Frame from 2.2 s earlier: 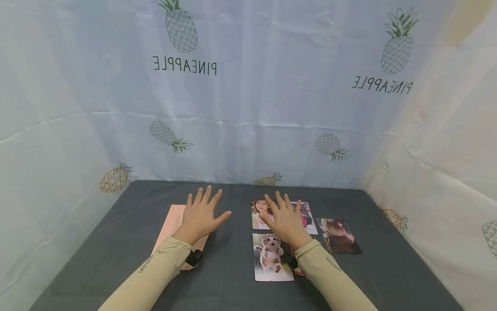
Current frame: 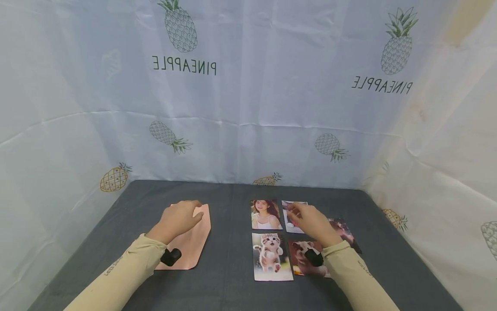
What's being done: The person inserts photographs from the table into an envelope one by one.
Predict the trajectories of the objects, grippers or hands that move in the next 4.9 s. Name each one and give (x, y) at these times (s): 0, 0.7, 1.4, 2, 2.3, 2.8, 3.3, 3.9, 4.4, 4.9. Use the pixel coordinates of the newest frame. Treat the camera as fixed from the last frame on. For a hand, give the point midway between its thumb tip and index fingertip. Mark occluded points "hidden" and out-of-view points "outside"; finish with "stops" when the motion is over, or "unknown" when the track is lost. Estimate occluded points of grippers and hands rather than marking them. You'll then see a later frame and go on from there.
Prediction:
pink envelope: (185, 242) (185, 242) (185, 242) (185, 242) (180, 237) (189, 237) (199, 237) (210, 237) (219, 237) (224, 237)
left hand: (200, 213) (167, 229) (173, 245) (172, 247) (173, 247) (180, 247) unknown
right hand: (288, 215) (338, 230) (339, 241) stops

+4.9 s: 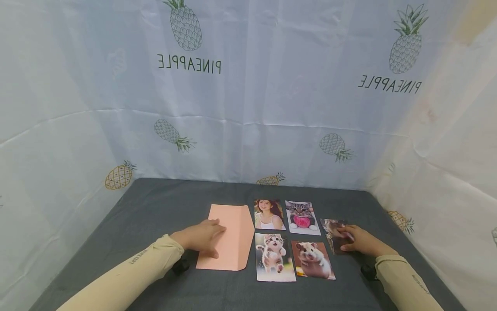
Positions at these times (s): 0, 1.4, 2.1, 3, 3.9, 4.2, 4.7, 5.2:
dark glossy photograph: (339, 238) (339, 238) (339, 238) (342, 238) (342, 235) (339, 224) (313, 211) (283, 216)
right hand: (342, 243) (343, 241) (354, 224) (349, 229) (351, 219) (350, 208) (327, 194) (296, 201)

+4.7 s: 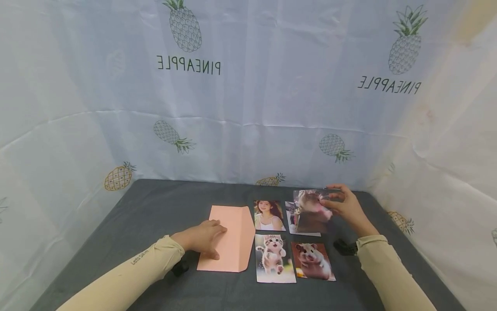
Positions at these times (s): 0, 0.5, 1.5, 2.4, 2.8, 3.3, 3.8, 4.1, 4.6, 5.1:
dark glossy photograph: (313, 212) (283, 217) (261, 235) (255, 235) (254, 235) (252, 235) (252, 235) (251, 235) (250, 234) (247, 235)
right hand: (327, 194) (296, 202) (268, 220) (263, 219) (262, 218) (260, 218) (260, 221) (259, 222) stops

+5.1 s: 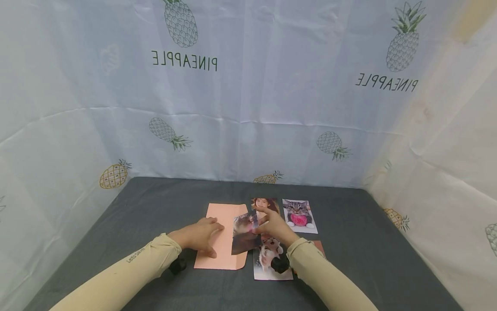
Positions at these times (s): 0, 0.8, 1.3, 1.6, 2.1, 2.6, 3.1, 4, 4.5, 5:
dark glossy photograph: (245, 233) (243, 234) (241, 235) (241, 235) (239, 235) (238, 236) (238, 236) (236, 237) stops
right hand: (254, 221) (254, 225) (251, 227) (250, 230) (245, 231) (243, 232) (242, 233) (239, 235) stops

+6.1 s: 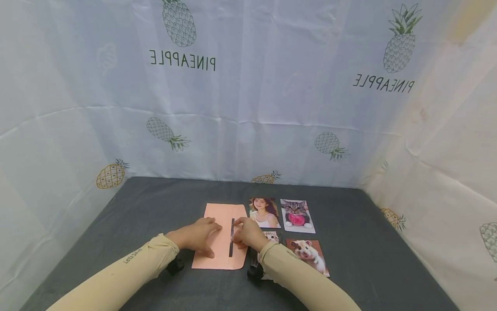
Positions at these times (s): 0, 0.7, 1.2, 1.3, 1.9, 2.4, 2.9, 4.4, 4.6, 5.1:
right hand: (232, 236) (232, 235) (239, 221) (243, 218) (280, 216) (307, 229) (322, 243) (318, 253) (319, 252) (321, 242)

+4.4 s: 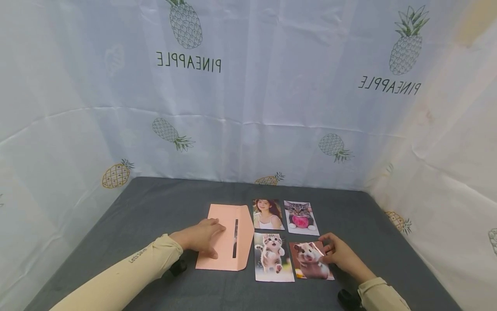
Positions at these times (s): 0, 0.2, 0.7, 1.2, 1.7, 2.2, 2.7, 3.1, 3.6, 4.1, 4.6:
hamster photograph: (311, 260) (312, 260) (314, 254) (308, 239) (286, 230) (269, 227) (258, 229) (255, 228) (253, 227) stops
right hand: (322, 255) (323, 254) (326, 245) (320, 228) (299, 220) (281, 216) (269, 217) (265, 215) (263, 213) (260, 213) (260, 216)

